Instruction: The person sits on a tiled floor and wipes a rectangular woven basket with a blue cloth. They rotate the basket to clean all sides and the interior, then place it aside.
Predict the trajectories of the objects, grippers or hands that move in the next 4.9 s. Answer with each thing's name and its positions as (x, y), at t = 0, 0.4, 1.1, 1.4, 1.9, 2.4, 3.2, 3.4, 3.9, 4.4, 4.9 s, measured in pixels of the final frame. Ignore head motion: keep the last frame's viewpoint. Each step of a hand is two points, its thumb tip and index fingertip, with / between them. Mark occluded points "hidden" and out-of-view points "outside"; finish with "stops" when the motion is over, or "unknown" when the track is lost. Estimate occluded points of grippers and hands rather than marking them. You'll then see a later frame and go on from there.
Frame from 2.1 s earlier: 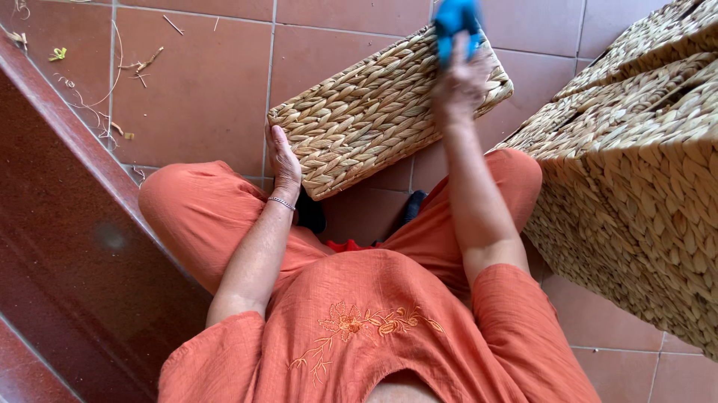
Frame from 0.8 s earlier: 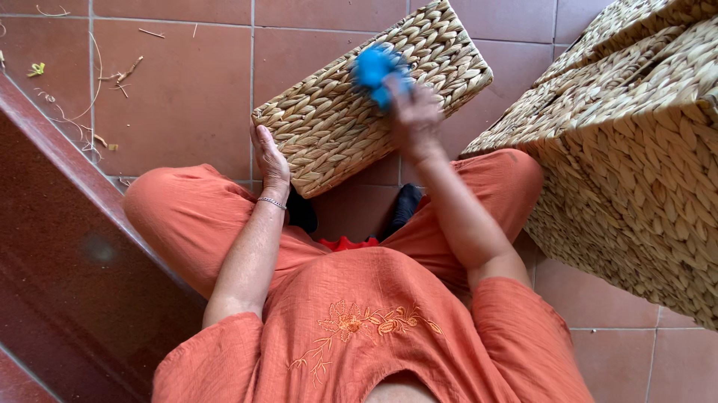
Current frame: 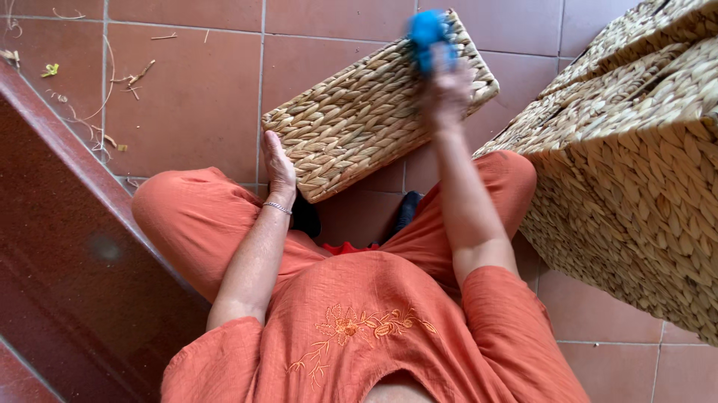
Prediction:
rectangular woven basket: (379, 106) (379, 104) (379, 104) (381, 105) (380, 102) (381, 108) (382, 105) (380, 103) (380, 104) (382, 99) (384, 82)
blue cloth: (431, 39) (286, 140) (316, 121) (352, 114) (302, 157) (459, 26) (451, 42) (319, 142) (504, 45) (513, 40) (468, 32)
left hand: (262, 121)/(265, 108) (259, 125)/(272, 115) (256, 124)/(273, 112) (260, 123)/(266, 108) (256, 120)/(266, 111) (263, 120)/(267, 106) (271, 119)/(274, 107) (268, 119)/(275, 107) (269, 119)/(271, 107) (267, 121)/(281, 113) (265, 120)/(277, 110)
right hand: (433, 66)/(432, 33) (313, 161)/(291, 131) (349, 141)/(327, 120) (381, 130)/(362, 111) (339, 171)/(317, 147) (450, 52)/(460, 14) (443, 66)/(452, 37) (351, 156)/(330, 138) (500, 60)/(508, 31) (508, 43)/(517, 32) (458, 69)/(494, 34)

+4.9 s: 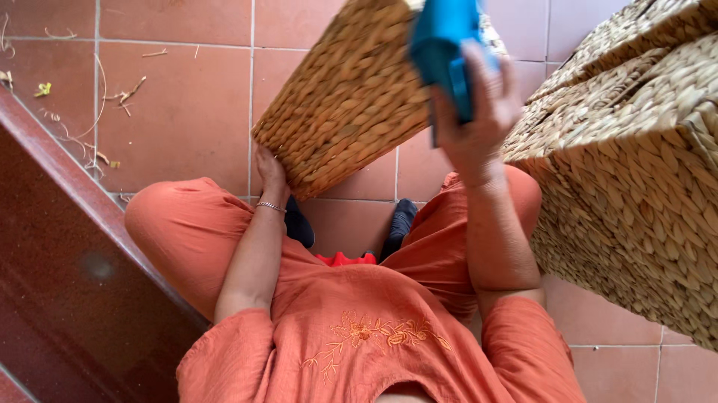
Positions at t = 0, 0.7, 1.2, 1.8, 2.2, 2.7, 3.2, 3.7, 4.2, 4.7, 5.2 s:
rectangular woven basket: (370, 95) (339, 95) (333, 64) (335, 69) (344, 44) (352, 35) (337, 49) (341, 45) (344, 30) (329, 41) (332, 43)
blue cloth: (445, 47) (242, 174) (305, 57) outside (331, 58) (341, 67) outside outside (314, 94) outside outside
left hand: (256, 134)/(268, 124) (240, 70)/(246, 91) (234, 54)/(243, 84) (308, 90)/(309, 121) (288, 49)/(301, 62) (309, 42)/(322, 62) (304, 46)/(320, 70) (290, 43)/(300, 67) (275, 40)/(285, 69) (289, 38)/(304, 58) (298, 36)/(316, 67)
right hand: (438, 82)/(471, 48) (281, 210)/(255, 170) (321, 108)/(315, 66) outside (348, 91)/(347, 58) (365, 92)/(363, 60) outside (387, 1)/outside (336, 117)/(331, 89) (364, 32)/outside outside

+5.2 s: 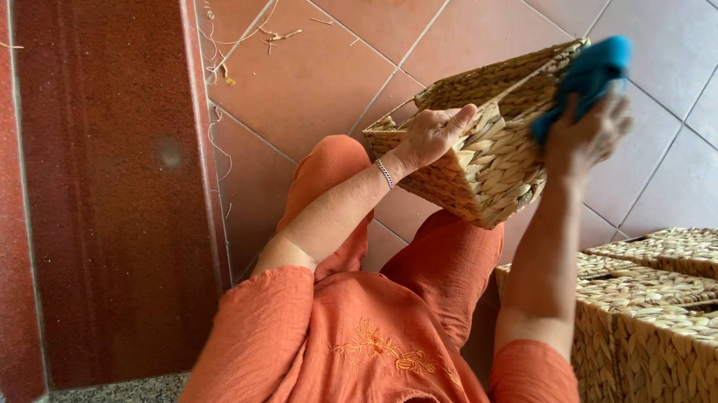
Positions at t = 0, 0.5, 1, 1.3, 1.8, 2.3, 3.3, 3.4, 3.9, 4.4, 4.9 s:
rectangular woven basket: (488, 132) (494, 119) (488, 121) (495, 115) (484, 117) (489, 124) (498, 112) (499, 113) (489, 122) (488, 124) (504, 112)
blue cloth: (586, 81) (487, 173) (549, 116) (476, 126) (539, 118) (598, 89) (474, 143) (454, 153) (554, 88) (564, 84) (457, 154)
left hand: (470, 112)/(458, 137) (468, 98)/(467, 105) (463, 97)/(462, 102) (462, 97)/(463, 116) (458, 91)/(461, 104) (465, 101)/(464, 119) (454, 96)/(443, 105) (451, 102)/(441, 112) (452, 97)/(431, 130) (467, 111)/(438, 130) (452, 101)/(435, 120)
right hand: (570, 101)/(611, 82) (488, 182)/(510, 163) (535, 128)/(564, 112) (466, 142)/(501, 116) (528, 132)/(557, 119) (585, 99)/(621, 87) (464, 147)/(498, 119) (446, 174)/(469, 142) (536, 107)/(578, 87) (549, 102)/(589, 86) (457, 181)/(477, 143)

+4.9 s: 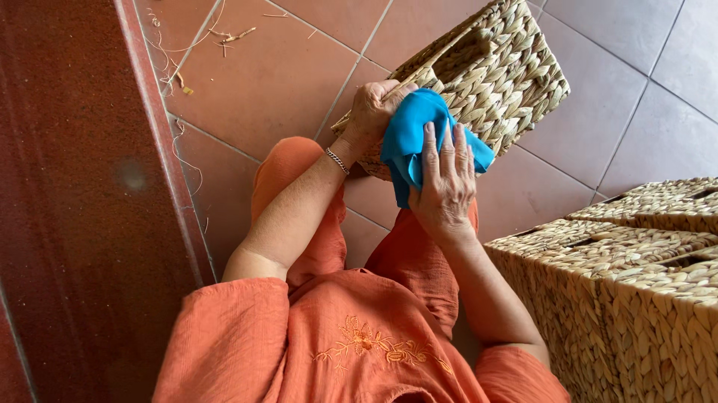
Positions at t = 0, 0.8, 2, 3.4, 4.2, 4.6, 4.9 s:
rectangular woven basket: (466, 87) (468, 86) (447, 106) (461, 120) (461, 121) (453, 107) (429, 116)
blue cloth: (424, 137) (429, 139) (526, 67) (521, 84) (530, 83) (380, 145) (496, 92)
left hand: (412, 82)/(399, 104) (408, 88)/(397, 102) (403, 86)/(386, 113) (419, 99)/(426, 96) (421, 94)/(422, 100) (392, 62)/(392, 76) (385, 78)/(389, 82)
right hand: (429, 163)/(442, 123) (426, 162)/(440, 124) (518, 83)/(555, 64) (508, 98)/(549, 73) (538, 86)/(572, 52) (391, 176)/(393, 138) (506, 104)/(524, 70)

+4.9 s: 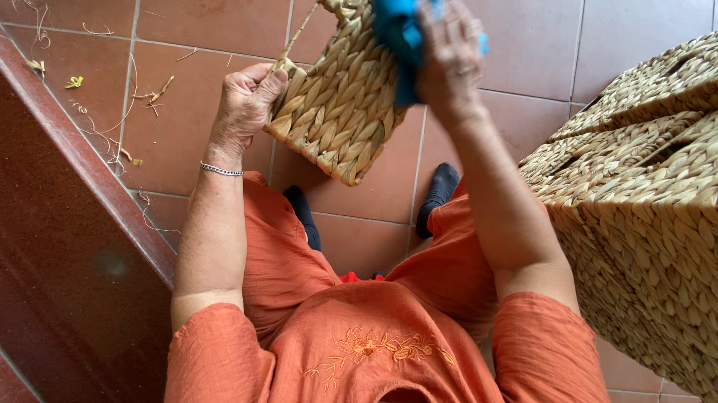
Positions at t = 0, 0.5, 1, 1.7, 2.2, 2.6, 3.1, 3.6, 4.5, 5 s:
rectangular woven basket: (348, 92) (327, 106) (275, 117) (280, 117) (354, 106) (363, 108) (356, 116) stops
blue cloth: (406, 39) (430, 55) (361, 87) (363, 94) (404, 60) (356, 93) (360, 83) (292, 159) (309, 134) (327, 112)
left hand: (284, 72)/(294, 74) (238, 80)/(242, 82) (220, 48)/(227, 52) (285, 16)/(266, 44) (284, 72)/(271, 99) (269, 130)/(267, 145) (259, 124)/(265, 138) (261, 129)/(267, 147) (259, 124)/(266, 143) (253, 125)/(267, 133)
right hand: (423, 47)/(421, 5) (430, 56)/(429, 49) (369, 101)/(370, 79) (368, 108)/(373, 81) (405, 76)/(418, 41) (347, 131)/(360, 82) (380, 108)/(365, 71) (305, 186)/(289, 153) (329, 158)/(310, 133) (344, 140)/(329, 110)

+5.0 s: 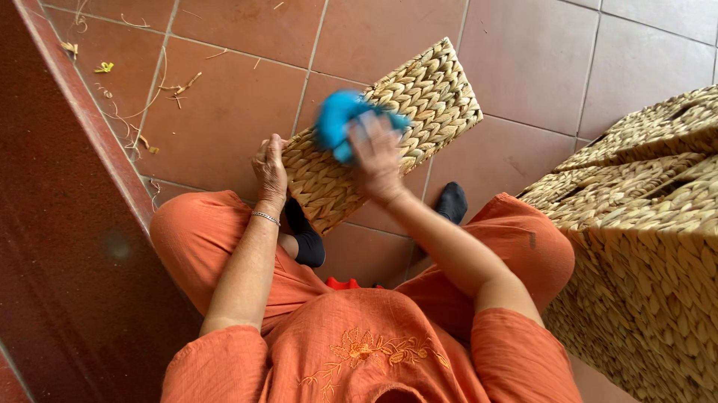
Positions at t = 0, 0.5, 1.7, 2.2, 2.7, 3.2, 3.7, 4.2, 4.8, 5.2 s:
blue cloth: (350, 124) (445, 81) (302, 169) (446, 86) (343, 128) (325, 142) (453, 85) (310, 165) (319, 155) (431, 93)
right hand: (362, 152)/(353, 122) (428, 101)/(443, 66) (320, 194)/(303, 163) (423, 105)/(444, 70) (361, 149)/(343, 126) (337, 168)/(328, 137) (429, 107)/(446, 72) (328, 184)/(312, 161) (338, 179)/(324, 150) (418, 118)/(425, 83)

